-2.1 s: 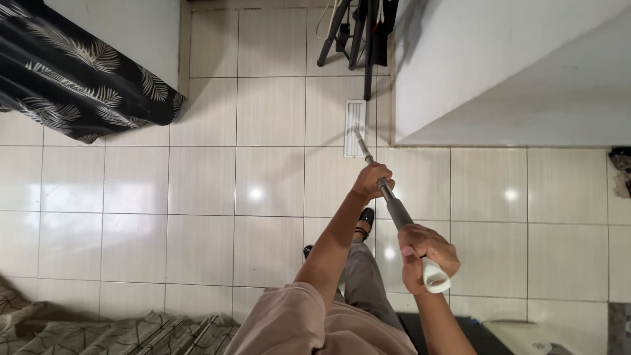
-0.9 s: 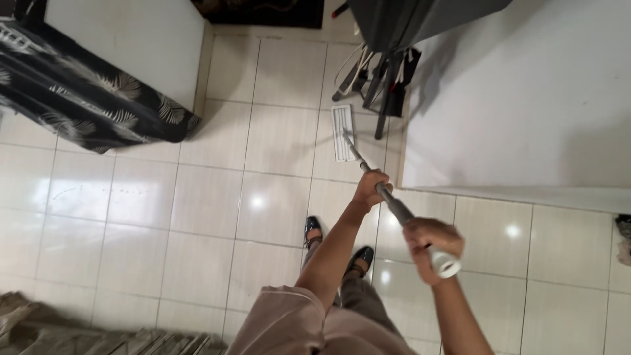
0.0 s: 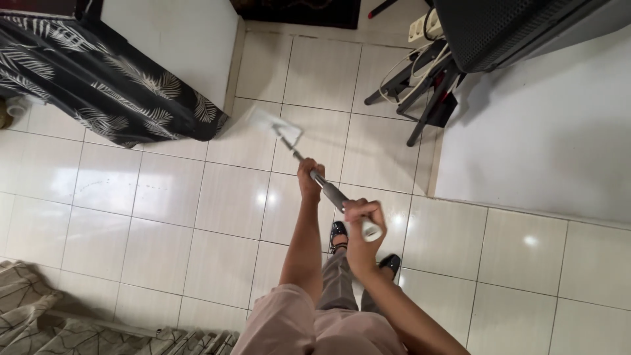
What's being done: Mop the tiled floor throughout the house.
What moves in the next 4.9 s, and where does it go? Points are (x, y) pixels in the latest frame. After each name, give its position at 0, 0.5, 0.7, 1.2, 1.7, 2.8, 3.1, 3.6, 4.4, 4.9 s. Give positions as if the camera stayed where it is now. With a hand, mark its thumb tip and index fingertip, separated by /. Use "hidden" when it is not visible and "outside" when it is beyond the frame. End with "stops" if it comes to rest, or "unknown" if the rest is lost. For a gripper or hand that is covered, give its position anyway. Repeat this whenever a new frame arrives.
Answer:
flat mop with grey handle: (319, 180) (370, 183) (408, 201) (451, 225) (339, 208) (381, 230) (365, 248) (477, 316) (492, 294) outside
left hand: (313, 163)/(311, 173) (371, 178)/(366, 180) (400, 194)/(395, 195) (440, 225)/(434, 222) (338, 204)/(332, 203) (375, 216)/(373, 212) (357, 232)/(351, 233) (451, 284)/(447, 282) (467, 263)/(464, 260) (461, 323)/(458, 319)
right hand: (342, 214)/(349, 218) (399, 239)/(398, 232) (458, 258)/(470, 278) (547, 306)/(545, 321) (384, 241)/(389, 248) (440, 292)/(444, 299) (412, 319)/(413, 314) outside outside outside

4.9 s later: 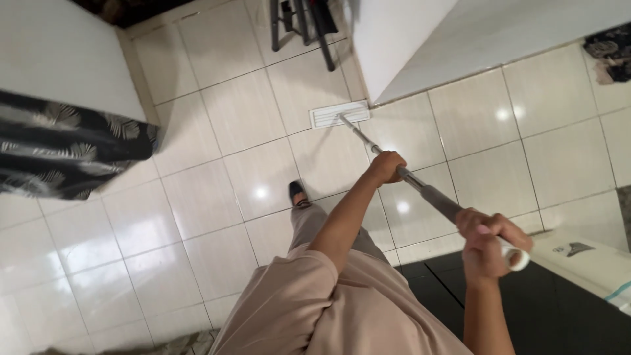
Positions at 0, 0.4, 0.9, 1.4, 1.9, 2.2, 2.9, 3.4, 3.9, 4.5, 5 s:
flat mop with grey handle: (409, 177) (329, 170) (135, 215) (160, 192) (131, 201) (133, 216) (321, 207) (340, 249) (151, 280) (196, 273) (274, 281)
left hand: (401, 177)/(395, 174) (343, 160)/(335, 161) (175, 195)/(168, 199) (213, 181)/(210, 181) (171, 190)/(169, 192) (171, 201)/(164, 204) (339, 188)/(337, 186) (358, 229)/(354, 226) (191, 249)/(185, 254) (234, 249)/(226, 250) (316, 254)/(313, 247)
right hand: (484, 230)/(490, 247) (354, 232)/(365, 237) (116, 268)/(118, 261) (99, 245)/(101, 241) (110, 204)/(122, 210) (105, 235)/(130, 237) (339, 300)/(340, 307) outside (113, 348)/(131, 329) (187, 329)/(194, 334) outside

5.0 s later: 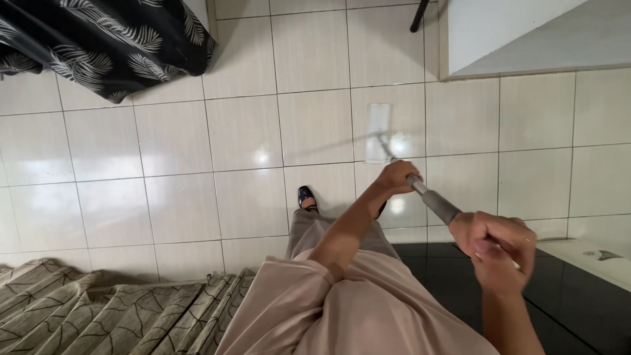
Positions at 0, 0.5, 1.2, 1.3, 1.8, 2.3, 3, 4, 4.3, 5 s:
flat mop with grey handle: (418, 185) (255, 196) (375, 192) (393, 197) (304, 206) (264, 208) (249, 189) (452, 230) (433, 232) (520, 193)
left hand: (422, 183)/(418, 177) (260, 191)/(255, 190) (382, 186)/(376, 180) (402, 197)/(392, 193) (318, 203)/(320, 195) (288, 201)/(283, 192) (258, 184)/(254, 183) (445, 223)/(441, 221) (408, 225)/(416, 216) (470, 187)/(468, 183)
right hand: (481, 249)/(488, 252) (296, 219)/(306, 225) (454, 252)/(452, 269) (462, 254)/(465, 256) (368, 252)/(375, 249) (297, 245)/(305, 246) (294, 215)/(294, 220) (469, 323)/(478, 321) (554, 342)/(542, 336) outside

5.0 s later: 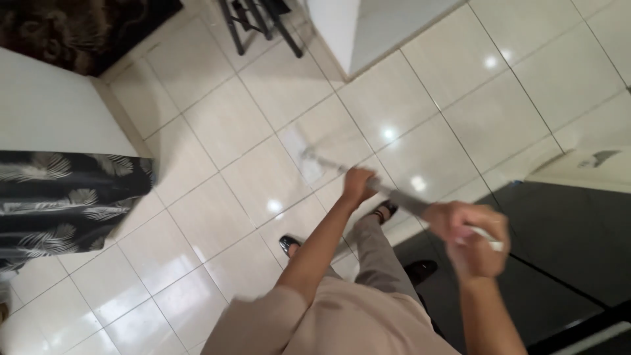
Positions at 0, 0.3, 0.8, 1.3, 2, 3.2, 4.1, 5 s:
flat mop with grey handle: (381, 187) (473, 133) (425, 154) (528, 105) (487, 98) (547, 36) outside outside
left hand: (377, 183)/(373, 181) (462, 135)/(452, 137) (409, 163)/(403, 164) (508, 122)/(501, 121) (462, 117)/(448, 124) (504, 68)/(490, 72) outside/(618, 22) outside
right hand: (464, 233)/(461, 241) (551, 180)/(563, 185) (558, 139)/(543, 157) (586, 147)/(597, 150) (630, 115)/outside outside outside outside

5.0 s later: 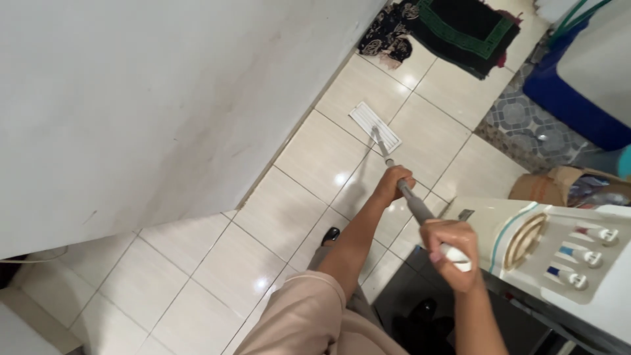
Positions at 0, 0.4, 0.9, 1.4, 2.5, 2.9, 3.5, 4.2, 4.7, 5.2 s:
flat mop with grey handle: (405, 189) (376, 203) (434, 93) outside (477, 19) (497, 44) (560, 58) (504, 69) outside outside
left hand: (410, 181)/(403, 185) (377, 198)/(367, 205) (417, 108)/(409, 114) (475, 37)/(467, 36) (435, 61)/(439, 60) (455, 82)/(453, 84) (514, 101)/(512, 99) (457, 112)/(459, 106) (489, 44)/(485, 44) outside
right hand: (426, 255)/(441, 256) (472, 230)/(470, 234) (555, 60)/(548, 71) outside outside outside/(630, 22) outside outside outside outside

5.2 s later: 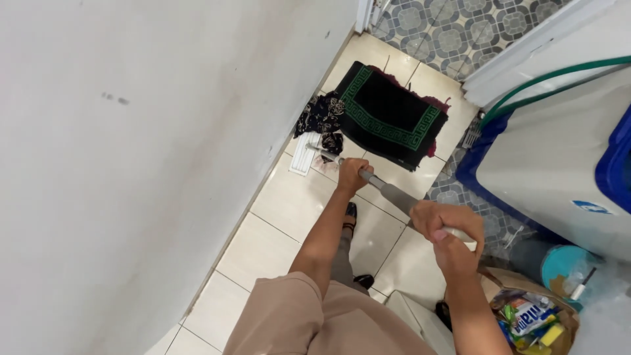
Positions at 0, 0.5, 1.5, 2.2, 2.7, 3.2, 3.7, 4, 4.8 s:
flat mop with grey handle: (372, 178) (394, 122) (445, 182) (533, 220) (476, 197) (414, 153) (498, 193) (523, 187) (394, 179)
black floral-patterned cloth: (321, 118) (332, 56) (385, 85) (412, 100) (400, 82) (392, 66) (430, 67) (430, 67) (435, 70)
black mat with green border: (388, 114) (394, 91) (413, 101) (413, 101) (413, 101) (413, 101) (422, 99) (430, 95) (422, 106)
left hand: (370, 165)/(359, 173) (392, 121)/(380, 129) (429, 181)/(422, 183) (508, 222)/(509, 214) (448, 200)/(447, 193) (395, 147)/(392, 149) (477, 193)/(467, 193) (501, 189)/(490, 189) (376, 177)/(373, 182)
right hand: (433, 234)/(440, 240) (463, 155)/(464, 165) (586, 246)/(570, 251) outside outside (497, 206)/(492, 214) outside/(629, 286) outside (484, 239)/(469, 244)

